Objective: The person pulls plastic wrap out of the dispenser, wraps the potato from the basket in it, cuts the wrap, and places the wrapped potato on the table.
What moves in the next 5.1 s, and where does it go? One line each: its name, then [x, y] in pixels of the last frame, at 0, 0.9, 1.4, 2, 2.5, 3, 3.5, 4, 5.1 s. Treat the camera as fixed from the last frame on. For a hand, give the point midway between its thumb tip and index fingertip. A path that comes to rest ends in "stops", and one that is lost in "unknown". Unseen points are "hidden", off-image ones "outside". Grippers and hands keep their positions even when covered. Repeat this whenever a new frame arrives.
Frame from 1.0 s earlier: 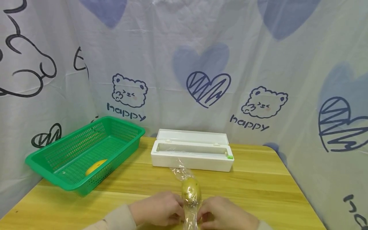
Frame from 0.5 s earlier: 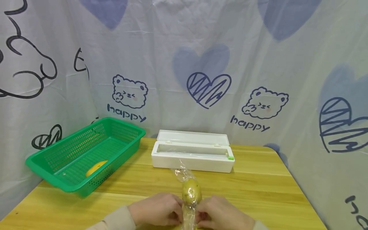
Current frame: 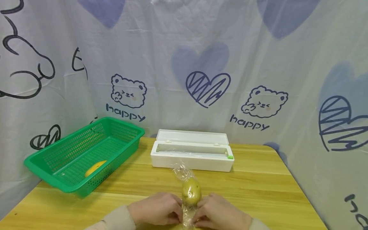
crumpled piece of clear plastic wrap: [190, 201] [188, 185] [189, 186] [190, 189] [189, 188] [188, 187] [189, 189] [190, 187] [194, 188]
left hand: [179, 217] [183, 201] [186, 188] [186, 182] [187, 181] [187, 181] [187, 183] [188, 183] [187, 188]
right hand: [190, 219] [191, 199] [194, 188] [192, 184] [190, 190] [192, 187] [192, 188] [191, 186] [194, 177]

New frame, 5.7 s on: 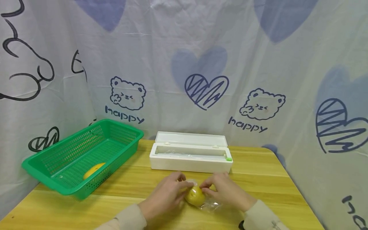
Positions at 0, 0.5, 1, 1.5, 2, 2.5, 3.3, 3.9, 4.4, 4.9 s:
yellow potato: [195, 195] [196, 195] [192, 189] stops
crumpled piece of clear plastic wrap: [200, 199] [198, 205] [195, 199] [195, 199] [194, 198] [193, 200] [193, 191] [192, 189] stops
left hand: [189, 185] [192, 190] [188, 181] [187, 182] [187, 208] [185, 212] [189, 200] [186, 187] [185, 180] [187, 182]
right hand: [199, 186] [198, 188] [193, 180] [197, 180] [202, 212] [198, 218] [198, 195] [194, 182] [192, 177] [192, 178]

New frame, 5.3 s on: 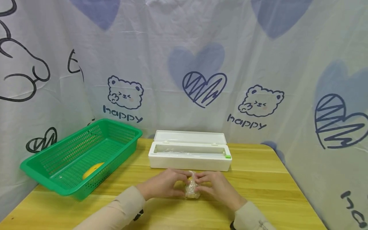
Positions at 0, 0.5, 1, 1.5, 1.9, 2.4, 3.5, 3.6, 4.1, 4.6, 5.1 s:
yellow potato: [191, 186] [190, 186] [188, 181] [191, 184] [190, 188] [189, 189] [188, 189] [188, 190] [188, 190] [190, 189] [220, 185]
crumpled piece of clear plastic wrap: [191, 187] [190, 186] [188, 180] [191, 184] [190, 189] [189, 189] [188, 190] [188, 190] [188, 190] [190, 190] [220, 185]
left hand: [186, 186] [185, 183] [184, 177] [186, 172] [187, 178] [186, 181] [186, 186] [186, 186] [185, 186] [187, 186] [191, 180]
right hand: [192, 181] [193, 183] [190, 177] [196, 168] [192, 176] [189, 180] [189, 185] [189, 185] [189, 184] [191, 184] [221, 179]

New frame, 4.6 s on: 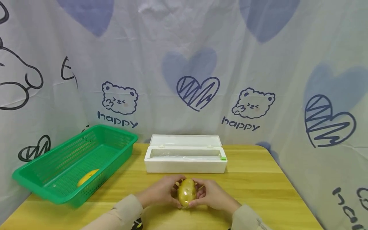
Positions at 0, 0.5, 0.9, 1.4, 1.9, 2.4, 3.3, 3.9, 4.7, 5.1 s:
yellow potato: [187, 192] [217, 187] [238, 176] [238, 172] [237, 173] [236, 172] [235, 171] [229, 173] stops
crumpled piece of clear plastic wrap: [187, 193] [217, 187] [238, 176] [237, 173] [237, 173] [236, 173] [234, 172] [230, 174] stops
left hand: [184, 189] [187, 183] [180, 182] [179, 183] [178, 182] [178, 183] [176, 181] [169, 171] [167, 149] [171, 151]
right hand: [188, 187] [217, 181] [237, 172] [237, 168] [237, 167] [235, 167] [234, 166] [236, 162] [221, 154] [210, 154]

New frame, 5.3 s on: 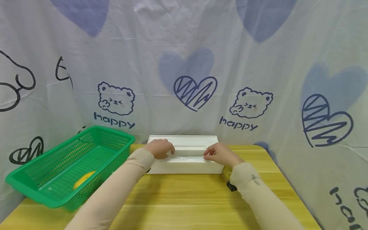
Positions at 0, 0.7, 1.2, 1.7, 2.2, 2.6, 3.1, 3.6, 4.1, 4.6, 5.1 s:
left hand: [169, 153] [163, 151] [163, 152] [163, 153] [160, 154] [154, 152] stops
right hand: [202, 155] [199, 154] [204, 156] [206, 152] [207, 153] [209, 154] [210, 152] [211, 153] [212, 153] stops

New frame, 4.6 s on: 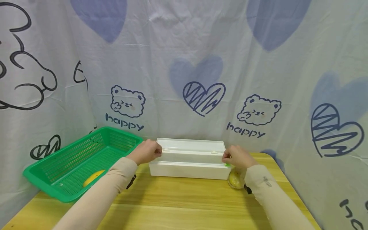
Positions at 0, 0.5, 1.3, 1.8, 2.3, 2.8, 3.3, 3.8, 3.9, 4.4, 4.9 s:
sheet of clear plastic wrap: [191, 157] [191, 157] [192, 157] [191, 157] [191, 156] [192, 156] [192, 153] [192, 150] [192, 149] [192, 147] [192, 144]
left hand: [160, 154] [160, 154] [159, 154] [158, 154] [158, 152] [158, 150] [158, 146] [157, 142] [157, 141] [157, 136] [156, 133]
right hand: [220, 159] [220, 158] [221, 158] [222, 158] [222, 153] [223, 151] [223, 148] [225, 144] [225, 142] [225, 138] [226, 135]

